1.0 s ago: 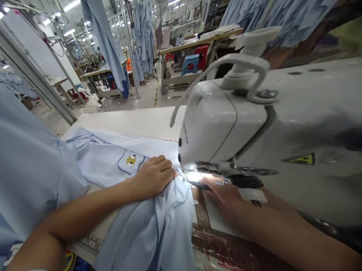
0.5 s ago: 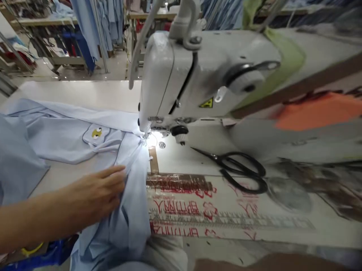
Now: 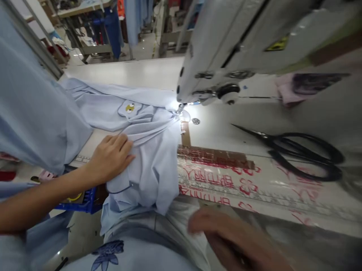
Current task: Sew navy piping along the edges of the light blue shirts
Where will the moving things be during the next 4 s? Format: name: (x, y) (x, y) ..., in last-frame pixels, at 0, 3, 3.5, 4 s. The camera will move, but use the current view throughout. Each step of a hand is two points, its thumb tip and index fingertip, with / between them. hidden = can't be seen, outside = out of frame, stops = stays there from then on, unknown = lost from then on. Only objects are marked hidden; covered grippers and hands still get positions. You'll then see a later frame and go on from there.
light blue shirt with navy piping: (136, 143) (136, 141) (138, 138) (135, 133)
small black thread snips: (242, 260) (173, 211) (172, 213) (171, 217)
left hand: (134, 155)/(130, 150) (157, 194)/(173, 191) (169, 135)/(166, 139) (164, 138)/(164, 145)
right hand: (196, 228)/(183, 214) (156, 204)/(154, 204) unknown

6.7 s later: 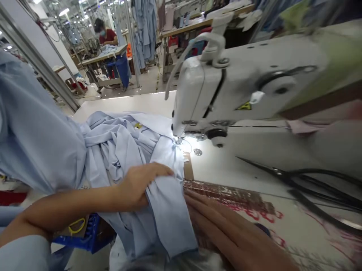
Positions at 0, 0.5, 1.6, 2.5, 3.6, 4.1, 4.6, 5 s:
light blue shirt with navy piping: (133, 162) (137, 160) (138, 159) (140, 159) (136, 157) (137, 161) (138, 158) (138, 158)
left hand: (172, 192)/(177, 181) (161, 202)/(162, 199) (180, 215)/(171, 214) (174, 209)/(171, 205) (178, 222)/(171, 217) (166, 211)/(162, 208) (174, 231)/(172, 223) (177, 226)/(171, 223)
right hand: (202, 234)/(181, 215) (214, 235)/(189, 223) (198, 172)/(183, 170) (202, 208)/(184, 199) (202, 160)/(182, 159) (207, 170)/(184, 160) (204, 174)/(182, 164) (203, 173)/(182, 165)

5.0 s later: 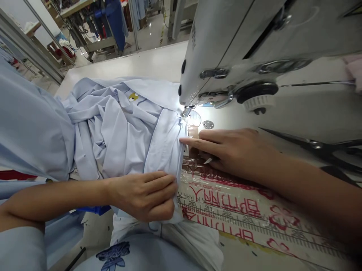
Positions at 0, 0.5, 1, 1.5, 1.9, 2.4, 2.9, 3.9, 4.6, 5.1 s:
small black thread snips: (207, 159) (202, 153) (202, 155) hidden hidden hidden hidden hidden (212, 167) hidden
left hand: (172, 206)/(167, 202) (167, 197)/(162, 197) (155, 186)/(158, 195) (167, 163)/(181, 147) (178, 160)/(182, 130) (179, 155)/(180, 133) (172, 168)/(169, 170) (179, 170)/(177, 168) (183, 183)/(180, 184) (181, 183)/(175, 182)
right hand: (206, 147)/(182, 140) (210, 146)/(184, 135) (213, 146)/(182, 134) (216, 147)/(182, 134) (216, 147)/(182, 134) (210, 142)/(183, 127) unknown

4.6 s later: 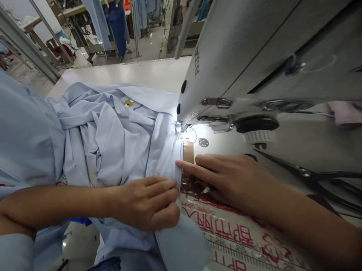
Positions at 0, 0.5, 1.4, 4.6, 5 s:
light blue shirt with navy piping: (124, 147) (125, 147) (123, 143) (106, 141) (122, 149)
small black thread snips: (205, 188) hidden hidden hidden outside
left hand: (176, 207)/(173, 207) (174, 206)/(168, 203) (179, 183)/(178, 180) (134, 161)/(133, 164) (141, 220)/(138, 223)
right hand: (200, 171)/(180, 162) (201, 169)/(179, 161) (207, 163)/(181, 153) outside outside

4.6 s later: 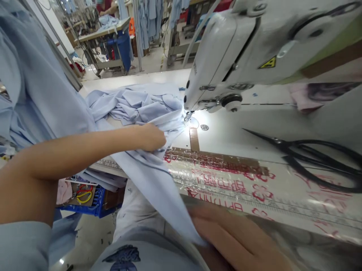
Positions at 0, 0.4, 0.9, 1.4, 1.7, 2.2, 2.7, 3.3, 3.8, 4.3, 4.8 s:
light blue shirt with navy piping: (136, 120) (148, 125) (145, 126) (147, 126) (146, 124) (147, 126) (143, 118) (144, 119) (144, 115) (142, 115) (141, 113)
small black thread snips: hidden (225, 235) (234, 171) (223, 166) (213, 157) (213, 155) hidden hidden hidden hidden hidden
left hand: (153, 141)/(153, 143) (166, 171)/(163, 176) (182, 174)/(175, 178) (186, 175)/(187, 171) (191, 178)/(187, 175) (192, 184)/(192, 180) (186, 147)/(183, 146) (182, 138)/(185, 139) (182, 141)/(181, 143) (186, 140)/(182, 143) (189, 139)/(190, 139)
right hand: (196, 216)/(178, 216) (202, 219)/(189, 213) (233, 164)/(212, 159) (217, 153)/(201, 151) (214, 144)/(193, 138) (211, 141)/(193, 139) (207, 136)/(186, 131) (204, 138)/(186, 131) (216, 130)/(197, 129) (212, 140)/(186, 131) (212, 135)/(190, 129)

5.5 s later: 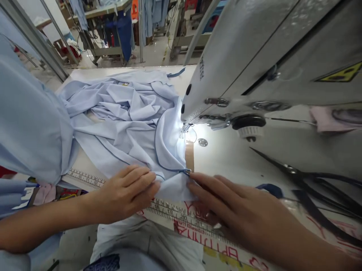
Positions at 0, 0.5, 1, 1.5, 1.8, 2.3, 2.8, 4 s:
small black thread snips: hidden hidden hidden hidden (223, 209) (201, 185) (200, 186) (197, 184)
left hand: (149, 194)/(158, 182) (151, 151)/(148, 157) (159, 170)/(151, 160) (180, 162)/(177, 165) (177, 176)/(178, 173) (175, 177)/(181, 169) (174, 177)/(181, 168) (176, 184)/(175, 181)

